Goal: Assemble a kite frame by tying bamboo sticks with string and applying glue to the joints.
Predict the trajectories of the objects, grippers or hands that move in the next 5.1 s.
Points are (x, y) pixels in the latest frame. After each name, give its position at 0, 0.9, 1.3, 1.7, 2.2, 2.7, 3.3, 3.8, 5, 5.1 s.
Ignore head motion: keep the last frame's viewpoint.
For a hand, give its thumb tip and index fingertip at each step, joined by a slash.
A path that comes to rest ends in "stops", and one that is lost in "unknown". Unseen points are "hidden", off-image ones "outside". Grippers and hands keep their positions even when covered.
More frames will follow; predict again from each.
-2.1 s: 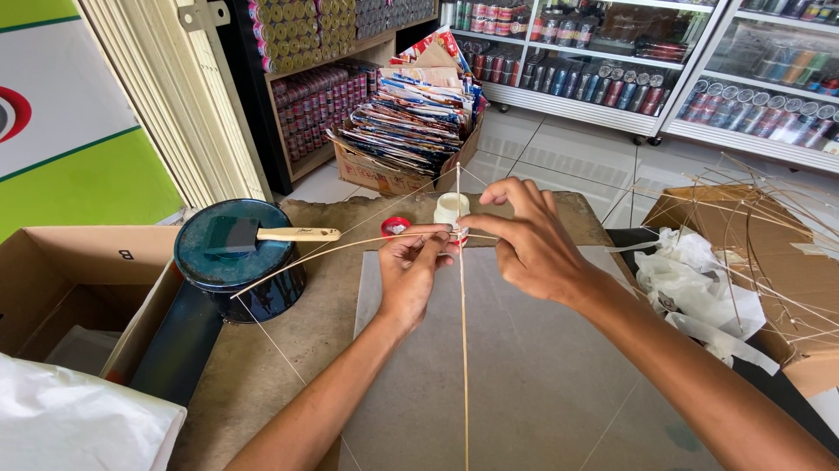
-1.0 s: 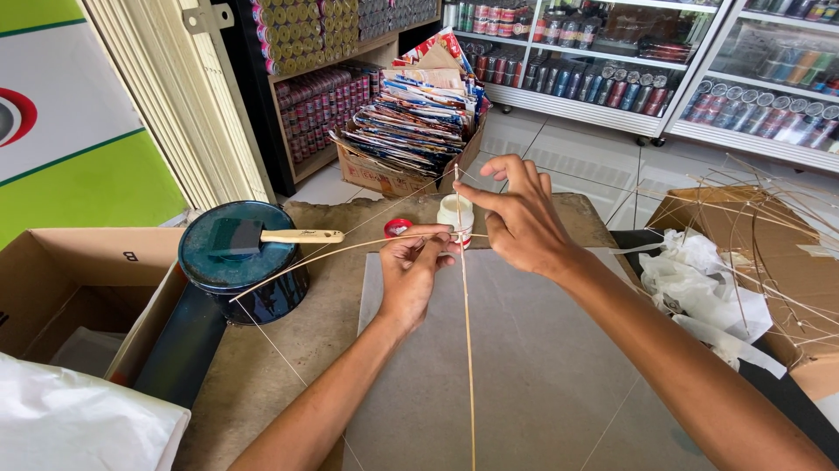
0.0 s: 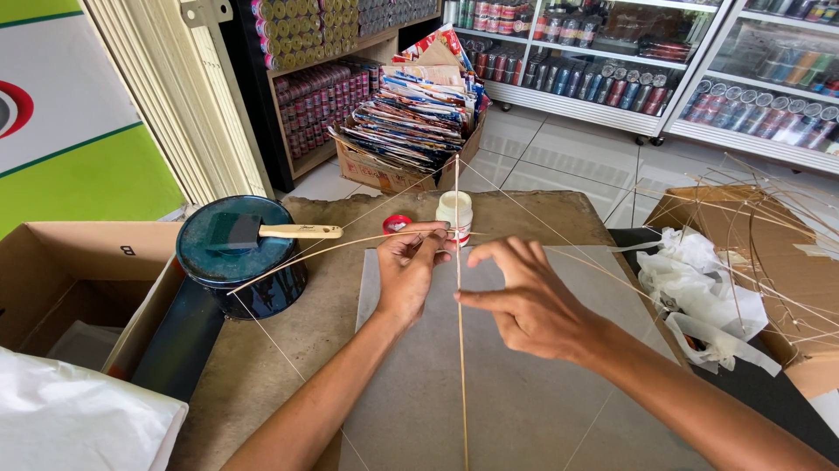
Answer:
left hand: (443, 233)/(447, 224) (444, 234)/(448, 225) (439, 235)/(431, 202) (440, 231)/(439, 220) stops
right hand: (502, 300)/(459, 304) (503, 222)/(458, 201) (504, 244)/(461, 233) (499, 266)/(465, 245) (504, 300)/(458, 283) (508, 353)/(444, 365) (505, 336)/(470, 313) (483, 200)/(463, 173) (482, 217)/(461, 194) (488, 224)/(467, 197)

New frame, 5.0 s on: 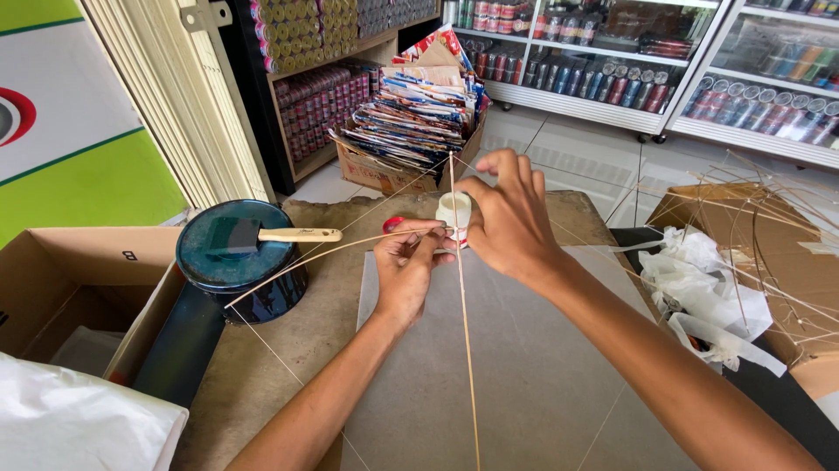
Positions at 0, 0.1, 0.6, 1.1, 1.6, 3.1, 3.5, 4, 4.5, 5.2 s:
left hand: (440, 231)/(442, 224) (440, 230)/(442, 223) (436, 226)/(443, 223) (441, 230)/(443, 222) (441, 232)/(443, 224) (437, 229)/(439, 223) (437, 228)/(440, 221) (432, 226)/(437, 222) (427, 224)/(432, 220) (424, 218)/(428, 216)
right hand: (483, 218)/(461, 196) (488, 225)/(467, 198) (525, 307)/(476, 281) (507, 268)/(465, 244) (513, 306)/(469, 294) (508, 294)/(477, 264) (486, 301)/(460, 270) (501, 373)/(464, 328) (516, 369)/(473, 351) (524, 396)/(465, 421)

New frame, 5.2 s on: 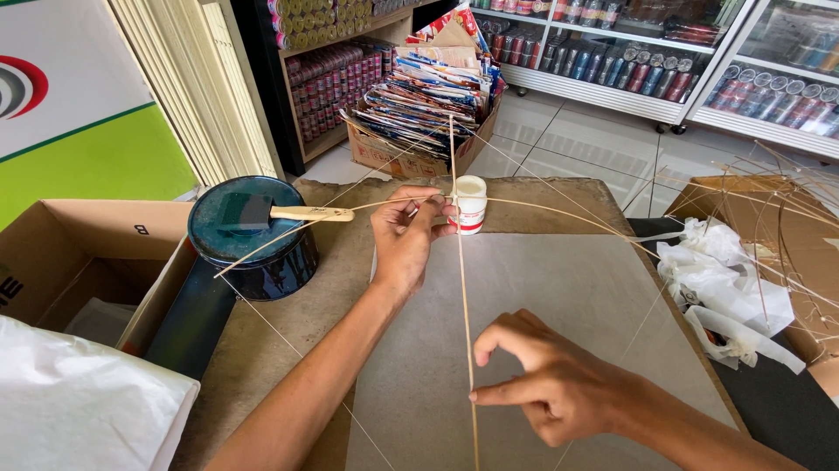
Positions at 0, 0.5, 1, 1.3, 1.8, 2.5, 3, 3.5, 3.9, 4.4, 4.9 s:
bamboo and string kite frame: (463, 284) (462, 280) (465, 276) (463, 274) (464, 272) (480, 252) (481, 225) (475, 221) (474, 223) (466, 228) (465, 231)
left hand: (435, 198)/(440, 196) (435, 192)/(439, 188) (436, 184)/(439, 178) (432, 183)/(435, 177) (441, 219)/(453, 203) (482, 289)/(489, 250) (479, 243)/(484, 218) (472, 234)/(480, 219) (473, 236)/(477, 224) (465, 242)/(471, 229) (461, 246)/(468, 233)
right hand: (531, 379)/(470, 402) (480, 359)/(486, 319) (481, 392)/(491, 340) (480, 402)/(488, 344) (480, 388)/(491, 328) (489, 358)/(505, 305) (495, 326)/(504, 266) (489, 326)/(497, 265) (489, 321)/(497, 262) (494, 255)/(489, 221) (473, 217)/(472, 187)

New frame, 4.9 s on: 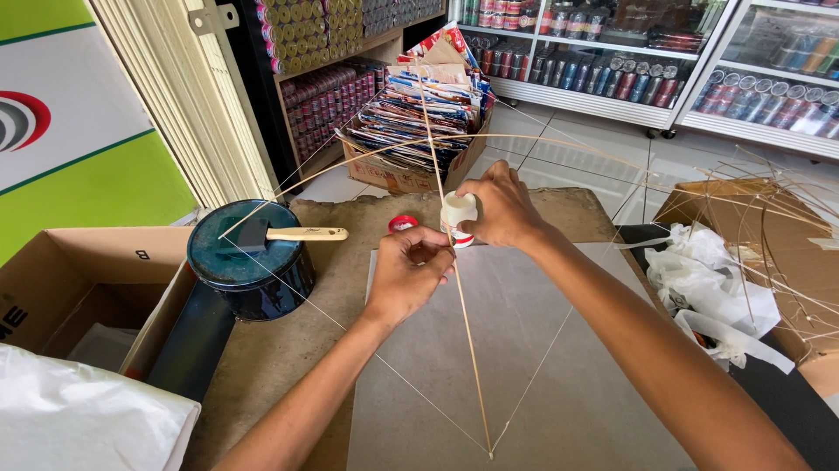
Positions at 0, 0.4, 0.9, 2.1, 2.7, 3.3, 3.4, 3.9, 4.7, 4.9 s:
bamboo and string kite frame: (451, 243) (454, 248) (453, 247) (475, 277) (469, 280) (468, 278) (468, 277) (469, 278) (459, 269) (462, 270)
left hand: (448, 259)/(454, 245) (450, 259)/(457, 246) (451, 261)/(458, 248) (473, 270)/(477, 263) (470, 274)/(472, 278) (466, 276)/(471, 279) (466, 275)/(471, 279) (469, 275)/(473, 278) (462, 266)/(465, 269) (466, 267)/(467, 270)
right hand: (461, 229)/(459, 200) (452, 234)/(458, 211) (450, 233)/(456, 212) (506, 373)/(486, 343) (485, 386)/(475, 346) (495, 388)/(473, 341) (498, 387)/(472, 343) (498, 394)/(472, 360) (495, 448)/(465, 426) (497, 432)/(464, 406)

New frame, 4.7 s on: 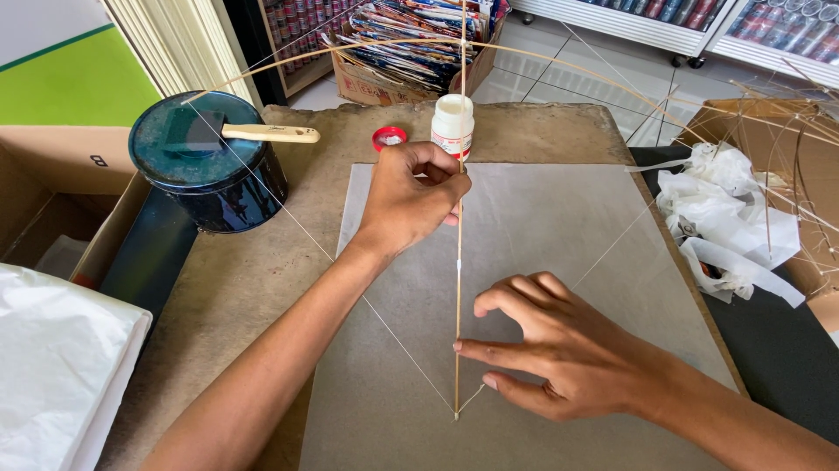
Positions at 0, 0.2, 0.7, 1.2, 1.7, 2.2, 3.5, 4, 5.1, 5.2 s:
bamboo and string kite frame: (460, 184) (464, 186) (461, 182) (459, 180) (454, 175) (449, 171) (462, 182) (462, 184) (471, 222) (473, 224)
left hand: (464, 182)/(467, 185) (468, 183)/(469, 186) (464, 177)/(466, 180) (461, 177)/(465, 180) (457, 171)/(458, 177) (451, 166)/(452, 171) (463, 178)/(464, 183) (463, 182)/(465, 186) (472, 224)/(474, 229) (472, 225)/(474, 231)
right hand: (487, 374)/(456, 352) (490, 359)/(456, 331) (487, 400)/(465, 329) (500, 439)/(453, 372) (490, 408)/(452, 343) (500, 449)/(455, 388) (523, 465)/(471, 395) (507, 423)/(467, 407) (506, 384)/(474, 330) (508, 387)/(473, 333)

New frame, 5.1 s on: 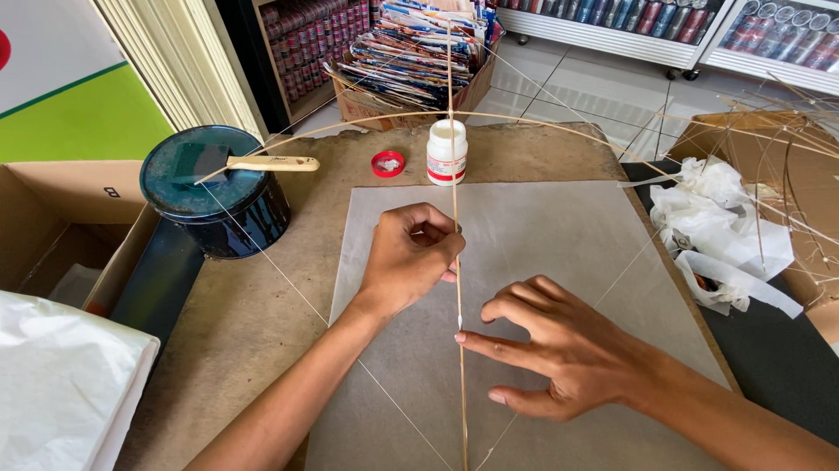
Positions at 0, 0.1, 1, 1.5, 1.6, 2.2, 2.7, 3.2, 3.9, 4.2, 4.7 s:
right hand: (490, 393)/(460, 342) (492, 397)/(459, 345) (489, 386)/(454, 335) (486, 377)/(450, 315) (486, 392)/(447, 331) (488, 403)/(451, 351) (486, 417)/(451, 361) (495, 431)/(449, 360) (488, 439)/(444, 359) (486, 452)/(473, 392) outside/(470, 453)

